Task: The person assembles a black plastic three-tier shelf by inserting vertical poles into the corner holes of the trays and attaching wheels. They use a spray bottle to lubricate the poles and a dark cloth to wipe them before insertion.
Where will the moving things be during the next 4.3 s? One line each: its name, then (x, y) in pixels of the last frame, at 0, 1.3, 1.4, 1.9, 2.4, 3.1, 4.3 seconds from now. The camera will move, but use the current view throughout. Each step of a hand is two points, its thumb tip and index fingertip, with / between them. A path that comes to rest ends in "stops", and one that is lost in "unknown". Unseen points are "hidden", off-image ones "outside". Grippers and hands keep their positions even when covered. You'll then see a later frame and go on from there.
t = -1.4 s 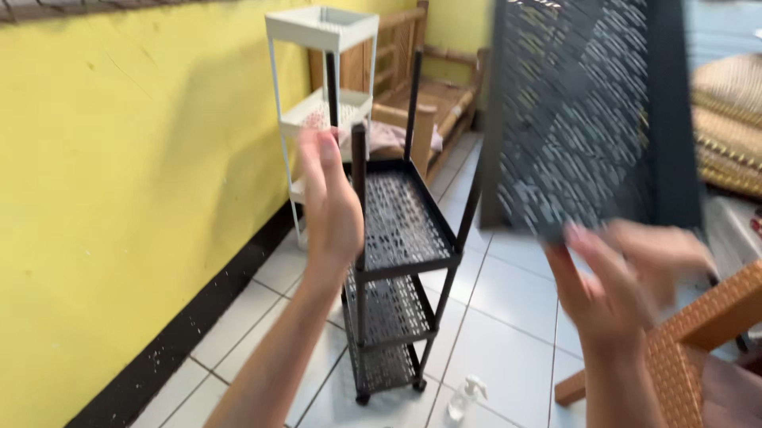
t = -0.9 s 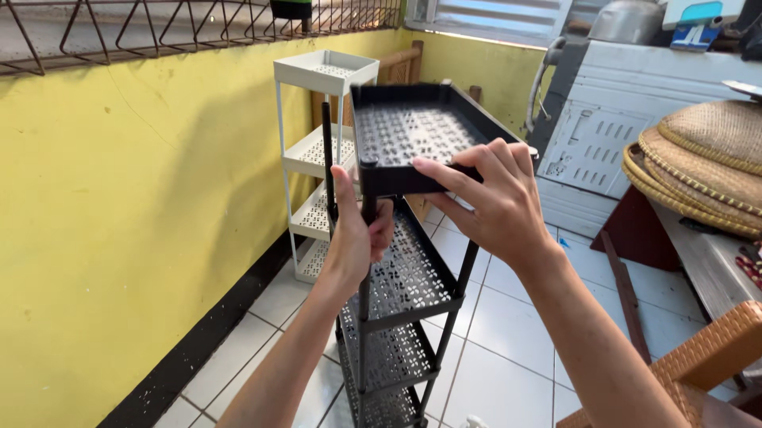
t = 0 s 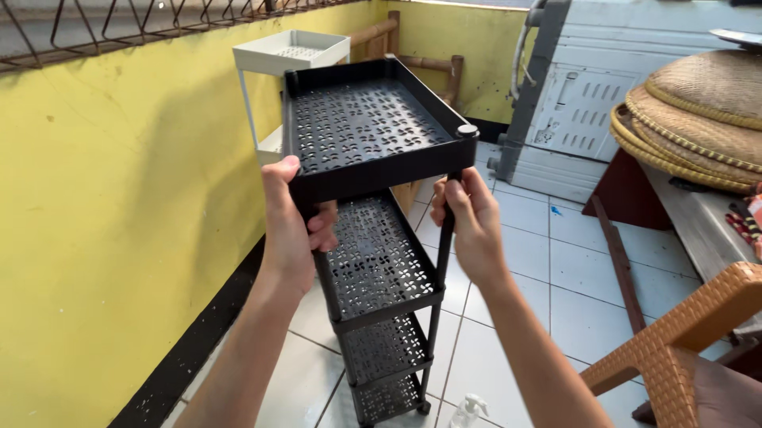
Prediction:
black perforated plastic tray: (369, 125) (366, 123) (372, 121) (310, 114) (355, 130) (350, 129) (349, 128)
black wheeled shelf with poles: (379, 285) (387, 279) (396, 278) (344, 281) (369, 306) (364, 300) (353, 301)
left hand: (283, 159)/(316, 204) (306, 190)/(260, 157) (335, 205)/(270, 166) (226, 140)/(191, 129) (338, 190)/(261, 130) (290, 185)/(255, 133) (303, 193)/(277, 139)
right hand: (455, 183)/(441, 184) (380, 220)/(366, 218) (442, 193)/(441, 187) (412, 240)/(422, 205) (456, 216)/(467, 185) (444, 188)/(432, 191) (477, 136)/(453, 202)

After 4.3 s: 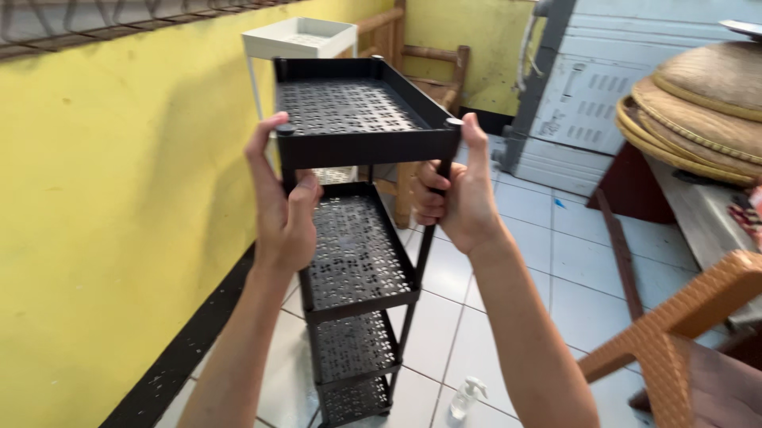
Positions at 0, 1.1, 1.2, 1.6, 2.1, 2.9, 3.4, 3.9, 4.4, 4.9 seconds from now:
black wheeled shelf with poles: (357, 279) (353, 287) (352, 286) (345, 285) (351, 278) (360, 280) (359, 271) (361, 263) (361, 259) (361, 271)
left hand: (309, 175)/(285, 121) (288, 175)/(280, 113) (286, 174)/(277, 112) (285, 170)/(276, 109) (288, 177)/(279, 111) (316, 173)/(290, 128) (318, 168)/(285, 122) (319, 163)/(294, 125) (294, 166)/(289, 139) (303, 206)/(268, 171)
right hand: (482, 118)/(458, 186) (468, 110)/(452, 181) (469, 110)/(452, 181) (470, 115)/(424, 175) (477, 109)/(432, 173) (464, 115)/(433, 180) (472, 110)/(454, 183) (466, 114)/(449, 169) (469, 129)/(445, 184) (463, 159)/(430, 194)

